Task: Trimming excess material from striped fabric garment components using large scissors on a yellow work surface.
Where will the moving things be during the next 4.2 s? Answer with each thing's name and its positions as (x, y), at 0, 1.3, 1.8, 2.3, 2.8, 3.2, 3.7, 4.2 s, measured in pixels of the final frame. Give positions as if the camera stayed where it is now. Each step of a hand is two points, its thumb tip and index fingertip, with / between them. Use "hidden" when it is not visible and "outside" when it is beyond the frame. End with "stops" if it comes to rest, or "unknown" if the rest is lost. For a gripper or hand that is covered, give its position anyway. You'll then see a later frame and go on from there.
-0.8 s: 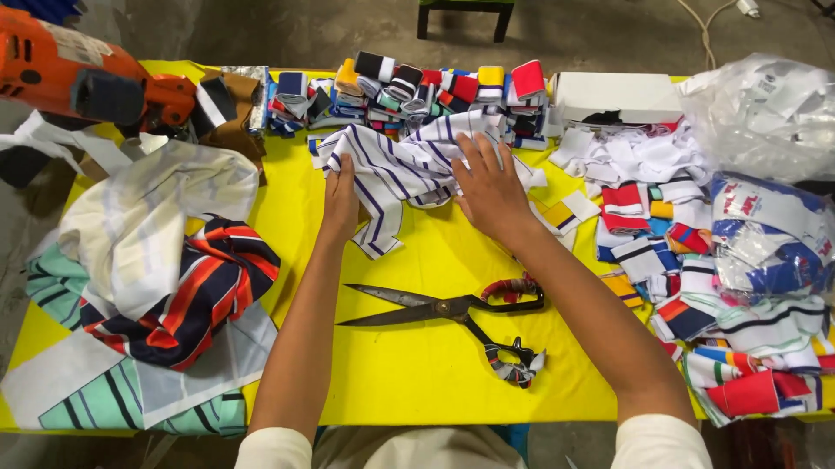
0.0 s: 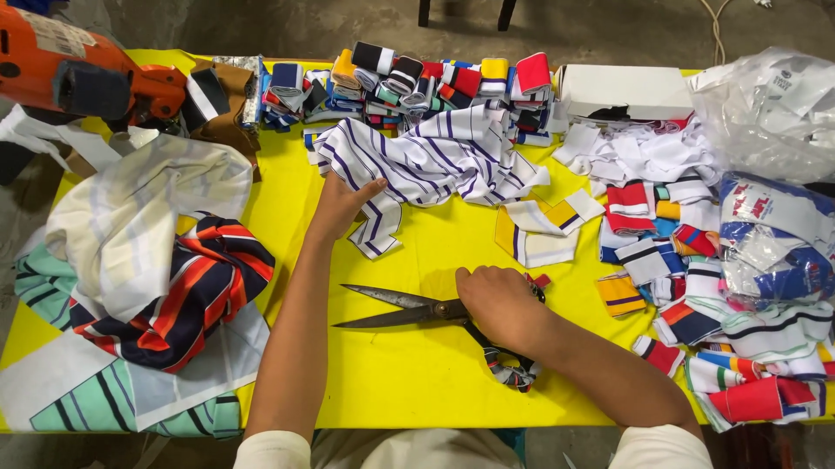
large black scissors with cloth-wrapped handles: (444, 310) (448, 290) (473, 263) (457, 192) (455, 193) (462, 185) (444, 198) (454, 194)
left hand: (383, 189)/(342, 159) (371, 182)/(335, 153) (370, 180)/(338, 155) (390, 187)/(362, 155) (395, 187)/(376, 163) (388, 170)/(350, 155) (380, 187)/(347, 167) (368, 208)/(342, 175)
right hand: (491, 317)/(472, 289) (476, 304)/(476, 284) (505, 264)/(493, 260) (496, 219)/(470, 202) (482, 229)/(468, 196) (504, 213)/(474, 191) (492, 238)/(460, 205) (468, 254)/(472, 197)

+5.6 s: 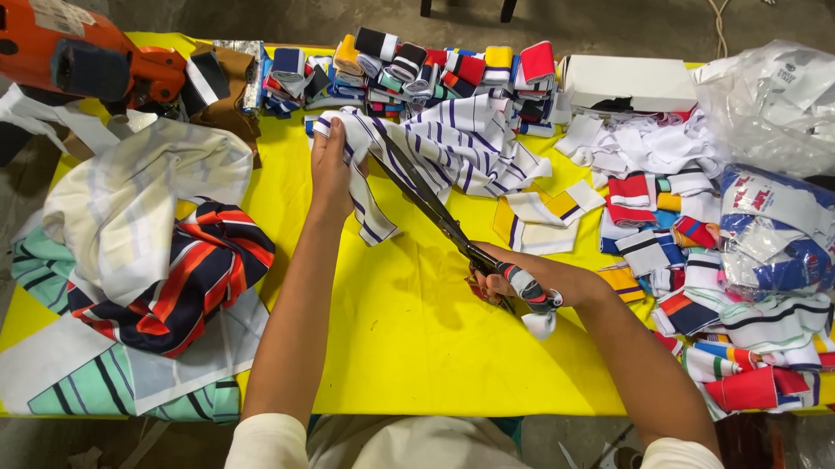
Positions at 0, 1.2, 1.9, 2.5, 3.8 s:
large black scissors with cloth-wrapped handles: (447, 225) (437, 216) (434, 219) (439, 214) (429, 211)
left hand: (338, 119)/(344, 116) (387, 127)/(373, 116) (348, 126)/(340, 113) (400, 138)/(371, 111) (348, 124)/(357, 111)
right hand: (502, 273)/(477, 247) (450, 269)/(434, 246) (447, 274)/(432, 245) (456, 261)/(439, 264) (445, 280)/(434, 243)

